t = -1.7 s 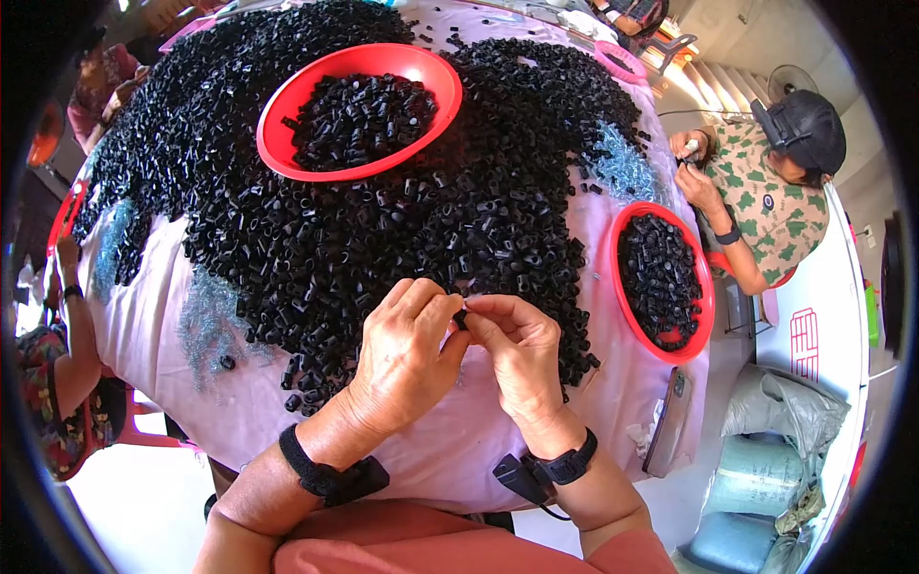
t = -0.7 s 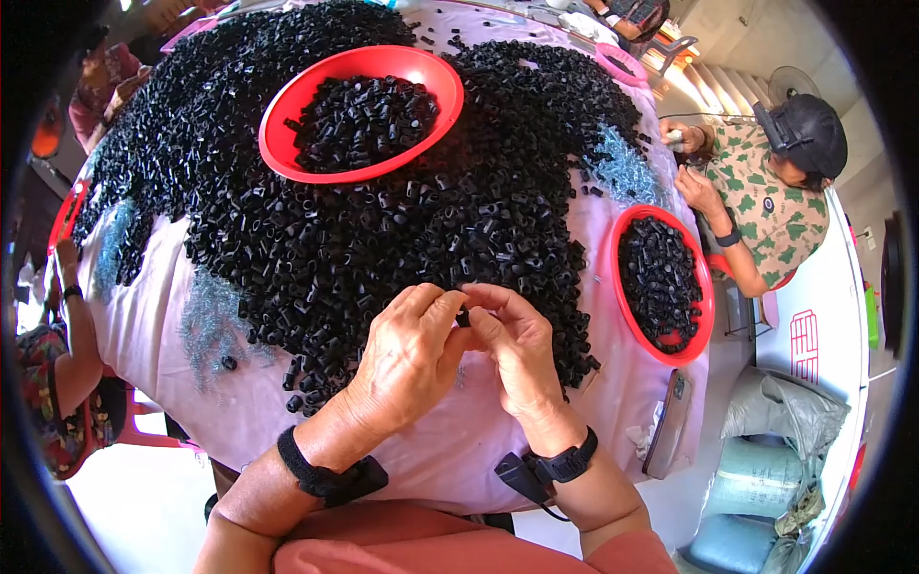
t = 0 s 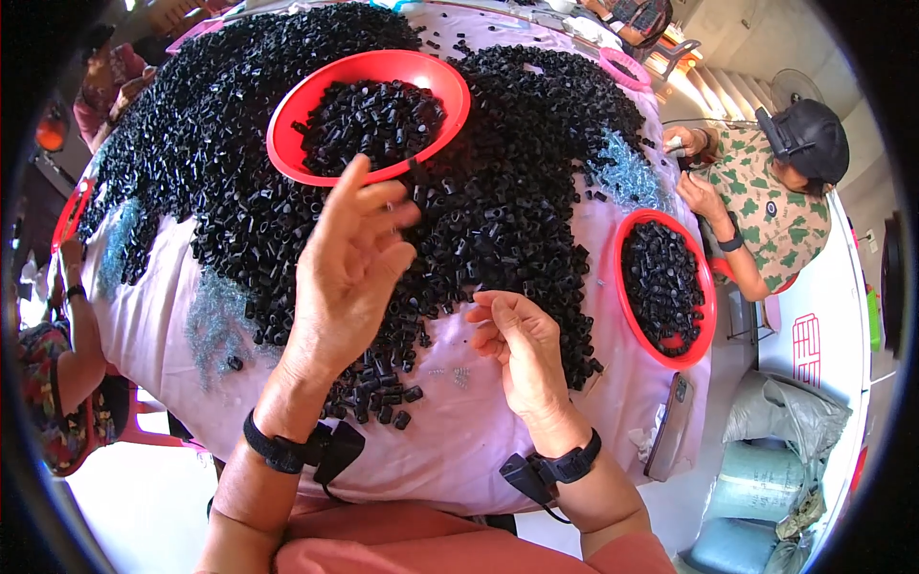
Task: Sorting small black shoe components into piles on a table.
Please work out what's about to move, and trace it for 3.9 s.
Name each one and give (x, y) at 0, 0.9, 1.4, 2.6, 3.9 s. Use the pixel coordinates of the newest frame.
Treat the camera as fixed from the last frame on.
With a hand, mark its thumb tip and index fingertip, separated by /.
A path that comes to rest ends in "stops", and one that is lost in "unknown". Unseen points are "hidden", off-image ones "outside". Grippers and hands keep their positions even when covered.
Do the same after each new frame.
left hand: (411, 263)/(403, 193) (440, 319)/(458, 280) (431, 315)/(455, 267) (446, 318)/(474, 277) (450, 307)/(480, 247)
right hand: (498, 298)/(477, 298) (495, 302)/(487, 272) (488, 308)/(481, 278) (489, 307)/(478, 275) (504, 304)/(507, 263)

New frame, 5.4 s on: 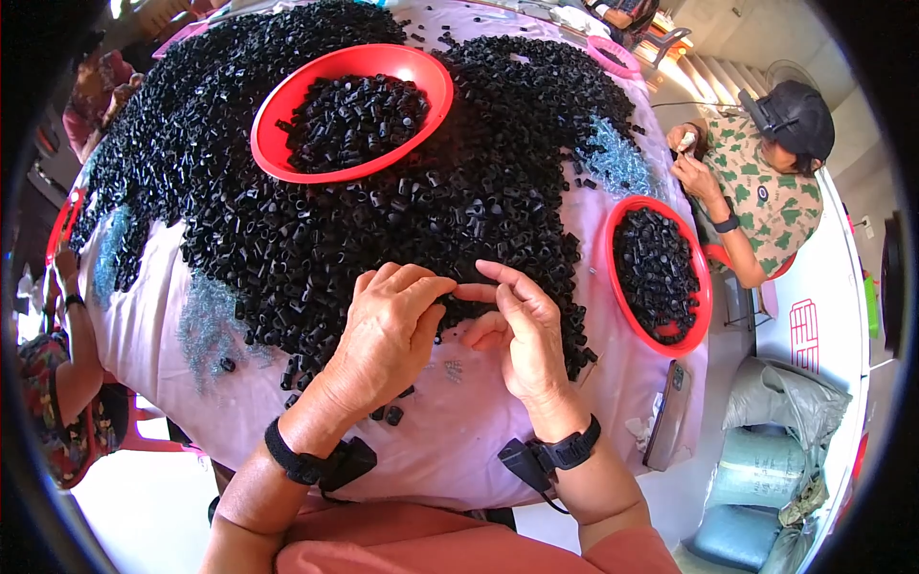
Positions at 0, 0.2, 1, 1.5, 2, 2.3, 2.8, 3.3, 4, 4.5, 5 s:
small black plastic piece: hidden hidden (475, 332) (472, 325) (464, 307) (463, 312) (457, 316) (457, 318) (460, 312) (463, 303) (477, 295)
left hand: (431, 308)/(448, 284) (430, 311)/(447, 282) (432, 306)/(444, 286) (428, 330)/(435, 325) (428, 369)/(435, 364) (423, 368)/(424, 365) (429, 315)/(438, 306) (438, 314)/(449, 288) (442, 309)/(454, 278) (438, 311)/(449, 293) (427, 335)/(434, 328)
right hand: (503, 280)/(479, 262) (517, 274)/(495, 249) (485, 317)/(478, 309) (480, 330)/(472, 315) (468, 314)/(459, 297) (470, 315)/(457, 299) (460, 325)/(452, 307) (458, 327)/(453, 310) (461, 322)/(457, 306) (468, 313)/(464, 299) (480, 303)/(477, 286)

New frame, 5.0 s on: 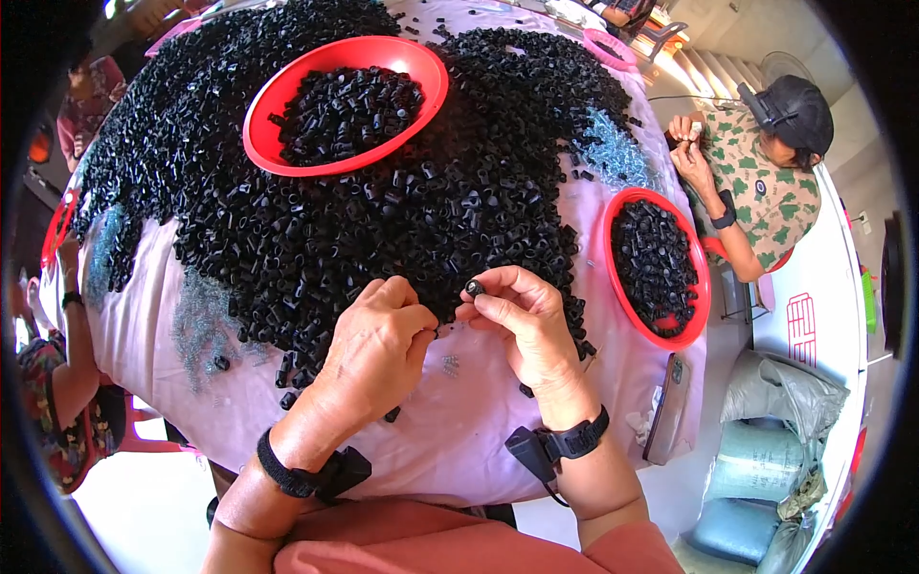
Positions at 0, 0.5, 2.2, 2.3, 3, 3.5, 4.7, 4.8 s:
small black plastic piece: (474, 288) (470, 292) (448, 307) (447, 306) (452, 307) (448, 314) stops
left hand: (423, 330)/(430, 322) (428, 338)/(432, 331) (426, 304)/(432, 292) (426, 304)/(431, 291) (432, 303)/(441, 293) (452, 330)/(454, 294) stops
right hand: (477, 297)/(474, 279) (476, 302)/(466, 280) (451, 318)/(446, 305) (451, 318)/(446, 305) (450, 313)/(446, 304) (454, 311)/(450, 305) stops

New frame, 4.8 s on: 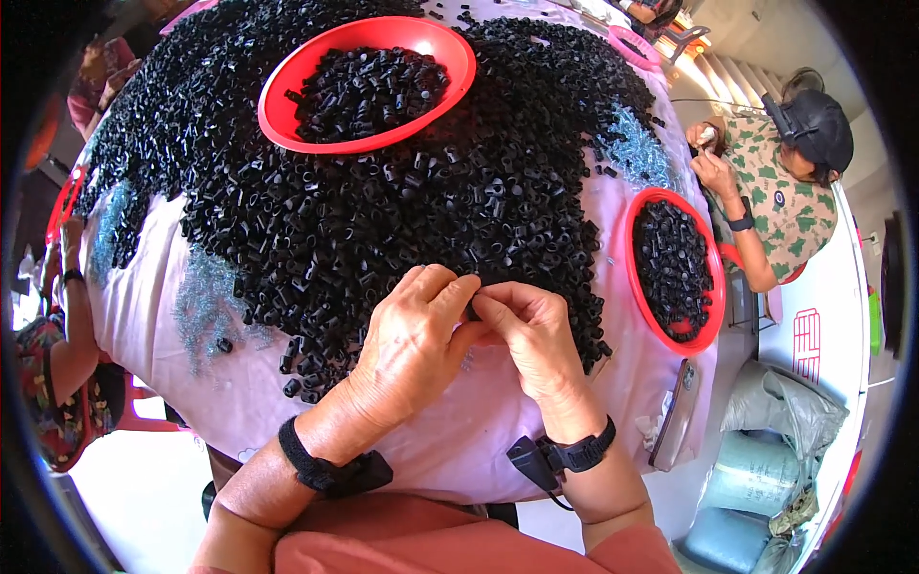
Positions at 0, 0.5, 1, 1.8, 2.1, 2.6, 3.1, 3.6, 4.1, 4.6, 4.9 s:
small black plastic piece: (471, 306) (472, 303) (471, 302) (469, 301) (470, 302) (472, 311) (475, 312) (478, 313) (486, 311) (493, 308) (492, 306)
left hand: (468, 324)/(473, 280) (470, 327)/(473, 281) (457, 301)/(463, 284) (455, 296)/(462, 282) (456, 307)/(464, 284) (472, 329)/(476, 281) (477, 326)/(485, 282) (476, 325)/(481, 283) (481, 328)/(490, 280) (480, 329)/(495, 277) (475, 317)/(493, 284)
right hand: (476, 299)/(465, 298) (477, 301)/(461, 303) (472, 307)/(463, 298) (471, 307)/(461, 298) (471, 304)/(461, 298) (480, 306)/(464, 299) (491, 298)/(481, 299) (487, 304)/(478, 299) (507, 296)/(474, 309) (515, 296)/(475, 309) (500, 310)/(491, 302)

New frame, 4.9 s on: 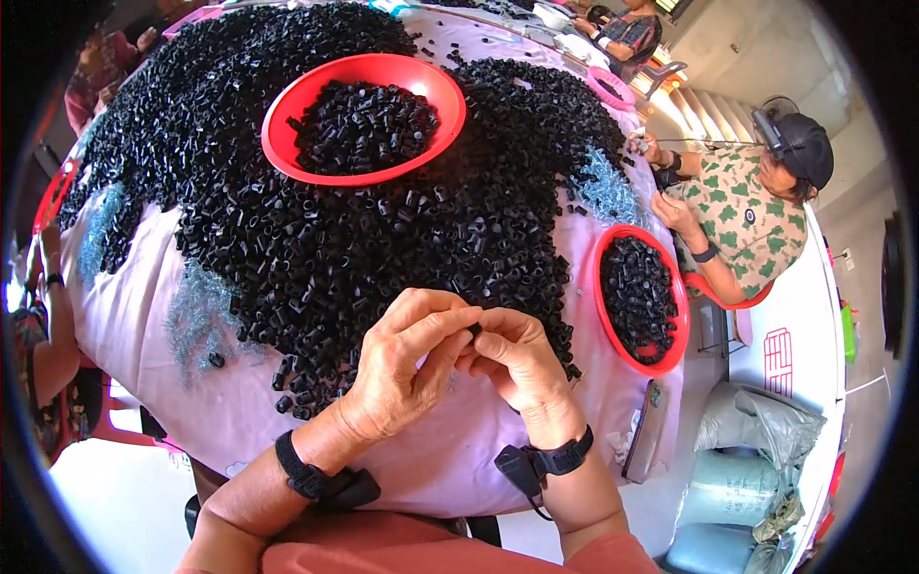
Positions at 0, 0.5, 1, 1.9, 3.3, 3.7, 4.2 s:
left hand: (459, 340)/(476, 310) (448, 331)/(467, 313) (440, 327)/(451, 310) (442, 321)/(454, 307) (443, 321)/(457, 309) (439, 318)/(461, 305) (464, 354)/(479, 303)
right hand: (481, 334)/(472, 327) (465, 341)/(466, 329) (476, 325)/(462, 324) (483, 322)/(467, 326) (472, 321)/(456, 315) (469, 325)/(451, 316) (469, 323)/(455, 323)

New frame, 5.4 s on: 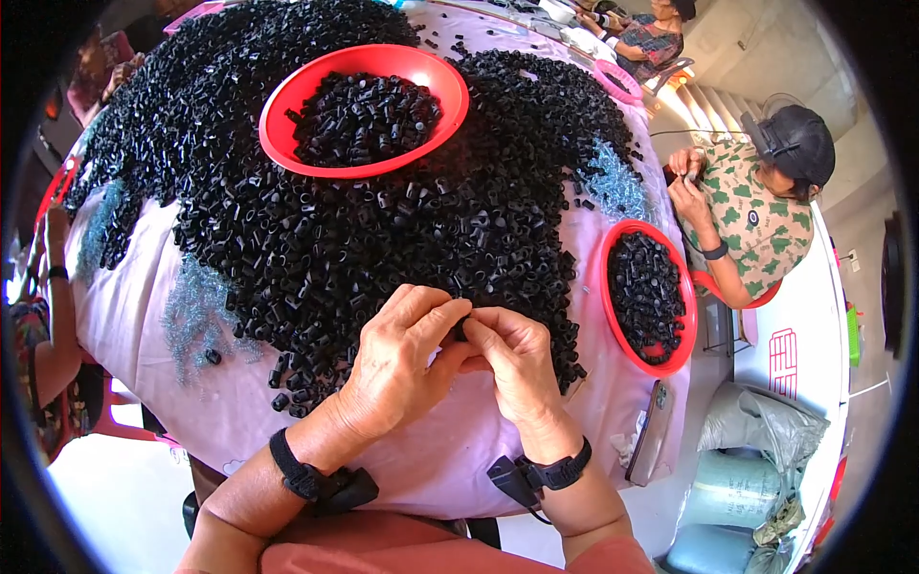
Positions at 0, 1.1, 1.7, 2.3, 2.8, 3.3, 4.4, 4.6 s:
small black plastic piece: hidden hidden hidden (460, 309) (475, 305) (511, 284) (511, 290) (504, 292)
left hand: (456, 348)/(464, 303) (435, 288)/(448, 256) (436, 321)/(451, 295) (446, 322)/(451, 303) (452, 314)/(467, 281) (443, 318)/(457, 305) (436, 379)/(454, 370) (434, 374)/(444, 364)
right hand: (466, 320)/(453, 319) (508, 293)/(498, 290) (496, 299)/(485, 299) (501, 296)/(486, 294) (488, 304)/(481, 284) (514, 293)/(514, 274) (511, 293)/(509, 279) (505, 295)/(503, 281)

